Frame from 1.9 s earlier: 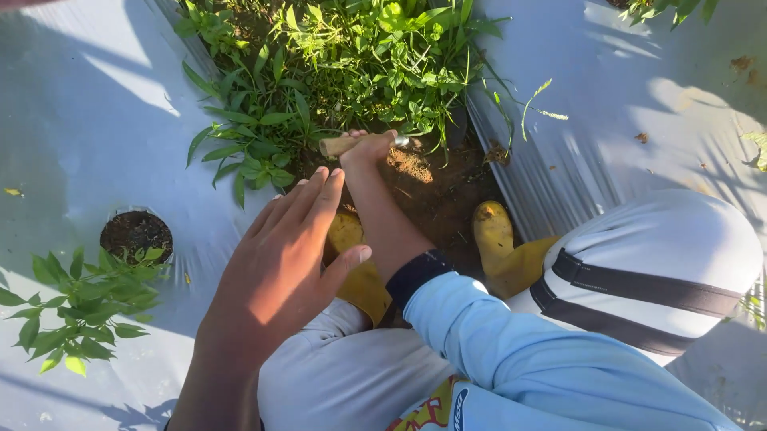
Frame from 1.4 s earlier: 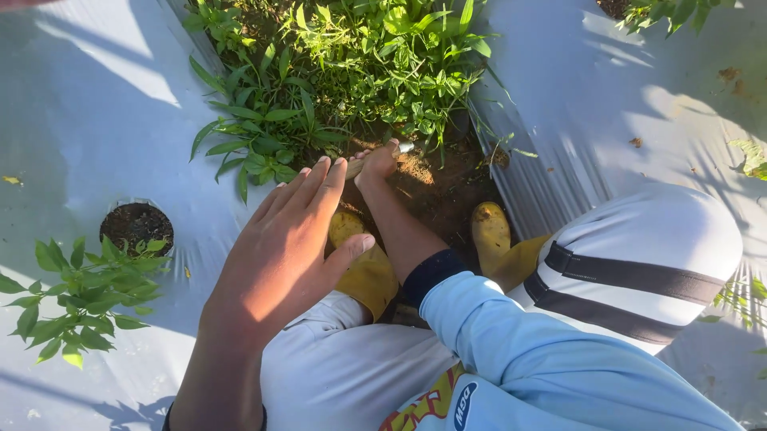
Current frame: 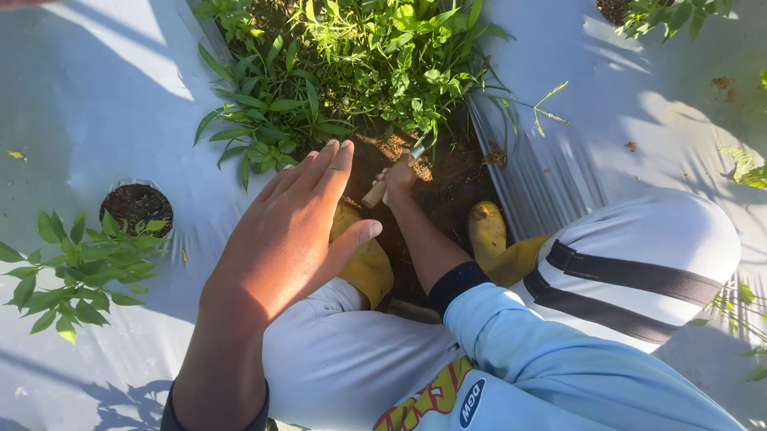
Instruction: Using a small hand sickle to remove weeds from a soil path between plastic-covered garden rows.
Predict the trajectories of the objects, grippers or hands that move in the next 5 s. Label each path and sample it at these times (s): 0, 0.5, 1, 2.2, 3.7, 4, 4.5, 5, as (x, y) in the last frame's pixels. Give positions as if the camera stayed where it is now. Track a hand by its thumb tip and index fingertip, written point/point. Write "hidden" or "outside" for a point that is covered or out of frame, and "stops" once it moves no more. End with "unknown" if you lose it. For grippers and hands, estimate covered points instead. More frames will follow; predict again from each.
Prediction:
small hand sickle with wooden handle: (415, 153) (399, 125) (405, 148) (409, 143) (420, 154) (416, 156) (409, 164) (417, 157)
left hand: (371, 224)/(346, 149) (360, 230)/(329, 157) (349, 240)/(323, 158) (359, 229)/(331, 151) (360, 214)/(330, 141) (307, 190)/(269, 129) (301, 162)/(266, 116) (308, 157)/(271, 113)
right hand: (409, 151)/(392, 162) (394, 118)/(370, 119) (397, 140)/(379, 148) (403, 139)/(392, 153) (418, 155)/(412, 170) (414, 151)/(410, 164) (407, 163)/(402, 176) (414, 159)/(410, 171)

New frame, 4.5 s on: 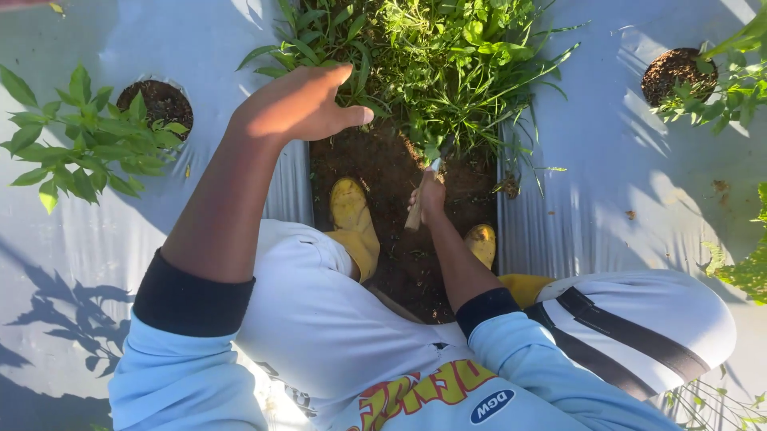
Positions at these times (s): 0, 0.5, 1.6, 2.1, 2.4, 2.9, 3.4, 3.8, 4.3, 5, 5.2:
small hand sickle with wooden handle: (433, 166) (442, 163) (434, 162) (435, 146) (442, 141) (442, 119) (433, 114) (444, 109) (431, 112) (427, 136) (423, 121)
left hand: (368, 112)/(345, 61) (375, 111)/(350, 59) (372, 112)/(348, 60) (367, 110)/(344, 55) (365, 113)/(345, 58) (358, 109)/(340, 59) (351, 105)/(331, 52) (346, 106)/(324, 52) (344, 98)/(320, 42) (350, 100)/(329, 47) (348, 100)/(327, 43)
right hand: (432, 164)/(421, 175) (439, 163)/(429, 174) (427, 165)/(418, 176) (431, 148)/(421, 158) (437, 141)/(426, 148) (436, 120)/(424, 127) (427, 117)/(419, 129) (437, 116)/(427, 129) (425, 118)/(421, 131) (421, 141)/(419, 154) (415, 128)/(412, 142)

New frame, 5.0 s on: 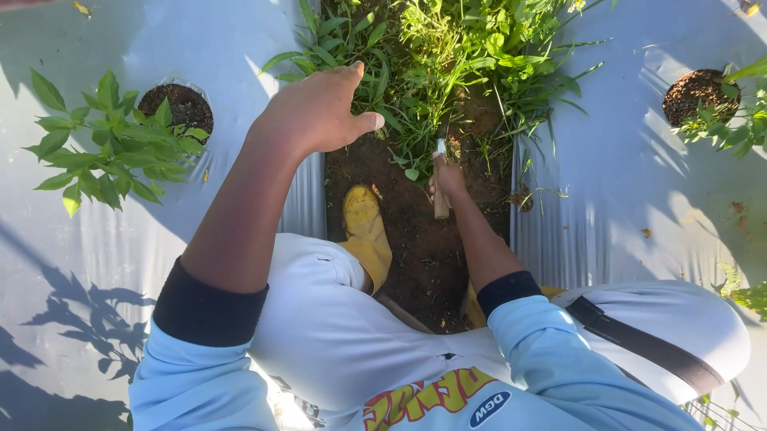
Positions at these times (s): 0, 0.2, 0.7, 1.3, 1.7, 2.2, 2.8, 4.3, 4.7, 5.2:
small hand sickle with wooden handle: (441, 147) (438, 132) (435, 176) (448, 120) (438, 157) (456, 143) (447, 117) (435, 131) (432, 157) (419, 156)
left hand: (377, 117)/(357, 63) (376, 118)/(356, 60) (381, 114)/(358, 57) (378, 117)/(360, 62) (385, 118)/(364, 63) (376, 117)/(356, 62) (341, 88)/(346, 107) (374, 151)/(378, 146) (370, 147)/(368, 143) (340, 117)/(338, 112)
right hand: (435, 152)/(433, 164) (430, 139)/(425, 152) (428, 194)/(437, 196) (448, 128)/(437, 143) (430, 170)/(429, 187) (451, 147)/(442, 156) (439, 127)/(432, 135) (428, 140)/(425, 153) (427, 171)/(424, 183) (413, 177)/(426, 168)

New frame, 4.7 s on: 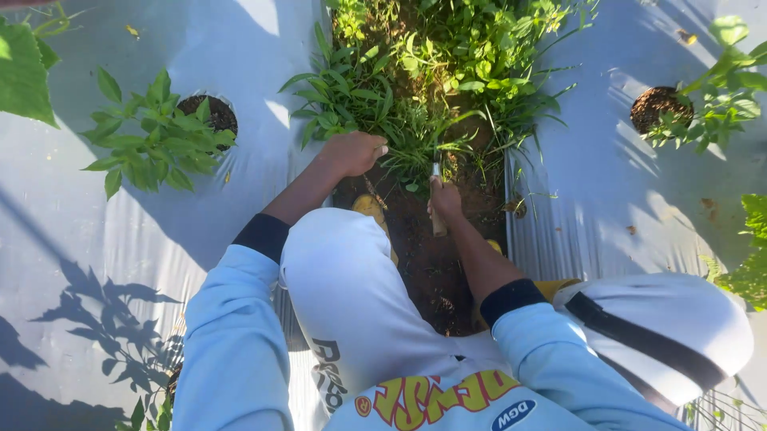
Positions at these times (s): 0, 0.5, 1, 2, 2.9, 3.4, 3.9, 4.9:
small hand sickle with wooden handle: (436, 170) (427, 166) (446, 183) (456, 142) (461, 178) (492, 167) (463, 172) (482, 173)
thin grass stalk: hidden hidden hidden (365, 112) (382, 122) (385, 120) (384, 126) (381, 126)
left hand: (386, 151)/(383, 151) (361, 123)/(357, 123) (377, 123)/(366, 128) (358, 106)/(354, 110) (363, 110)/(367, 109) stops
right hand: (433, 182)/(429, 195) (422, 184)/(432, 178) (444, 190)/(440, 195) (458, 139)/(445, 137) (452, 202)/(468, 187) (484, 193)/(499, 175) (462, 201)/(474, 179) (475, 197)/(489, 180)

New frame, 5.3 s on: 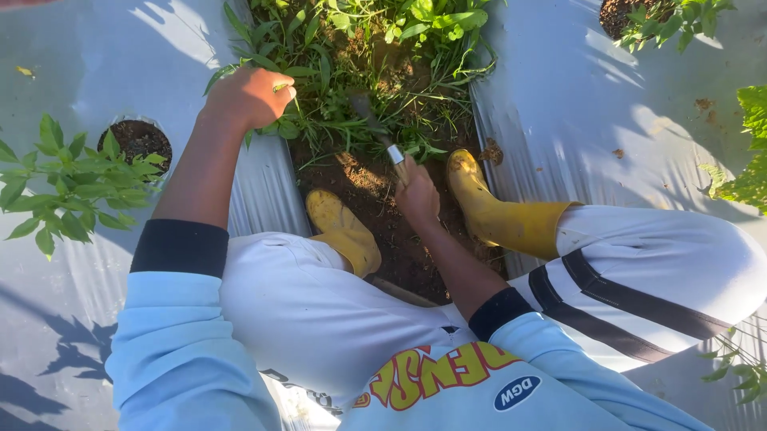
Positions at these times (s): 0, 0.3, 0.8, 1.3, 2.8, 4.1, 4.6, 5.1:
small hand sickle with wooden handle: (394, 153) (446, 122) (392, 156) (436, 129) (420, 161) (449, 153) (450, 149) (452, 146)
left hand: (288, 85)/(290, 83) (282, 91)/(280, 87) (289, 90)/(286, 82) (290, 95)/(283, 81) (287, 97)/(281, 76) (300, 96)/(293, 79) stops
right hand: (405, 180)/(409, 152) (441, 152)/(451, 132) (402, 182)/(401, 162) (439, 135)/(426, 144) (422, 170)/(407, 184) (447, 161)/(435, 175) (449, 158)/(436, 172) (448, 155)/(438, 170)

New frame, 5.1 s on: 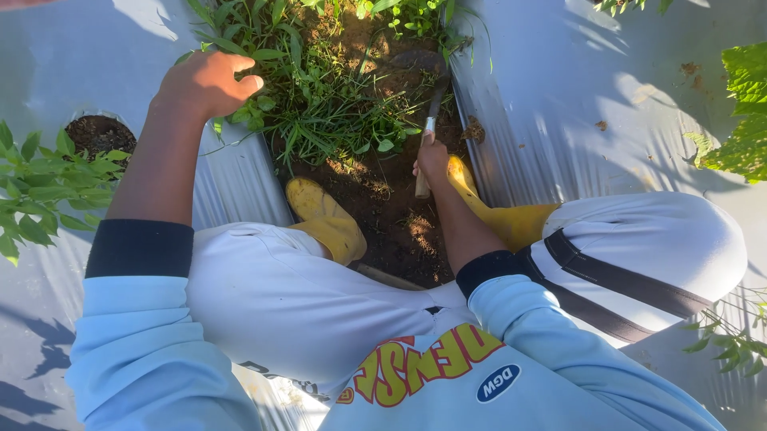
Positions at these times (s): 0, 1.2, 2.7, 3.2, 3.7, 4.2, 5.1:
small hand sickle with wooden handle: (430, 125) (423, 149) (384, 173) (399, 157) (384, 125) (383, 106) (375, 97)
left hand: (256, 78)/(249, 59) (251, 76)/(243, 54) (255, 69)/(246, 49) (242, 71)/(230, 49) (218, 74)/(205, 50) (231, 75)/(225, 55) (248, 104)/(239, 79)
right hand: (427, 134)/(418, 150) (422, 158)/(412, 173) (385, 177)/(374, 193) (397, 163)/(391, 176) (384, 135)/(383, 144) (383, 117)/(383, 125) (374, 108)/(377, 113)

